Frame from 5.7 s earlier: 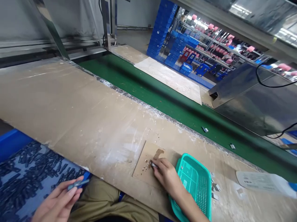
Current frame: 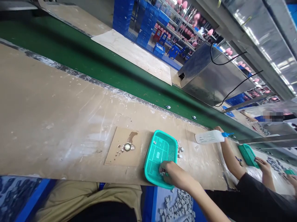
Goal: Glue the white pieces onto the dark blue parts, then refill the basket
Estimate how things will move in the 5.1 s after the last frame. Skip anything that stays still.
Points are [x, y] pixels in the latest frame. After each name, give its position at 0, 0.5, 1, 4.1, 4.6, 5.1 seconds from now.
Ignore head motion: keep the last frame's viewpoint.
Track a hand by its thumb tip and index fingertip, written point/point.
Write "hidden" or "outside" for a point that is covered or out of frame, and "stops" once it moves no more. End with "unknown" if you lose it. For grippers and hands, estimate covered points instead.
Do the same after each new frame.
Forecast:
white glue bottle with blue cap: [211, 137] [211, 137] [211, 137] [215, 148] [217, 155] [162, 198]
small white piece: [163, 173] [145, 151] [124, 150] hidden hidden hidden
right hand: [169, 175]/[160, 175] [146, 154]/[145, 150] [126, 153]/[122, 151] [206, 144]/[212, 142] [205, 152]/[212, 145] [149, 215]/[155, 167]

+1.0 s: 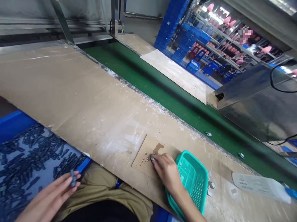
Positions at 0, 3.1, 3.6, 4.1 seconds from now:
white glue bottle with blue cap: [262, 186] [275, 204] [281, 216] outside
right hand: [154, 161]/[151, 158] [255, 191]/[264, 192] [254, 202]/[266, 197] outside/[187, 191]

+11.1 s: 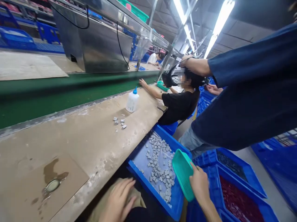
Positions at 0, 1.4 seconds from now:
green plastic basket: [184, 173] [158, 156]
left hand: [137, 198]/[140, 177] [141, 151]/[138, 150]
right hand: [194, 174]/[190, 162] [164, 168]/[160, 153]

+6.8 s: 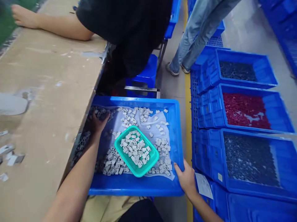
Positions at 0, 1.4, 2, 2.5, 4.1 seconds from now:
green plastic basket: [136, 150] [136, 150] [136, 150] [136, 150] [143, 157]
blue crate of white pieces: [134, 145] [134, 138] [130, 142] [130, 149] [130, 149]
left hand: [109, 113]/[96, 109] [120, 166]/[107, 151] [122, 169]/[121, 155] [139, 163]/[138, 146] [99, 130]/[91, 126]
right hand: [175, 161]/[176, 154] [176, 162]/[176, 156] [176, 163]/[176, 157] [162, 163]/[168, 151] [159, 163]/[158, 153]

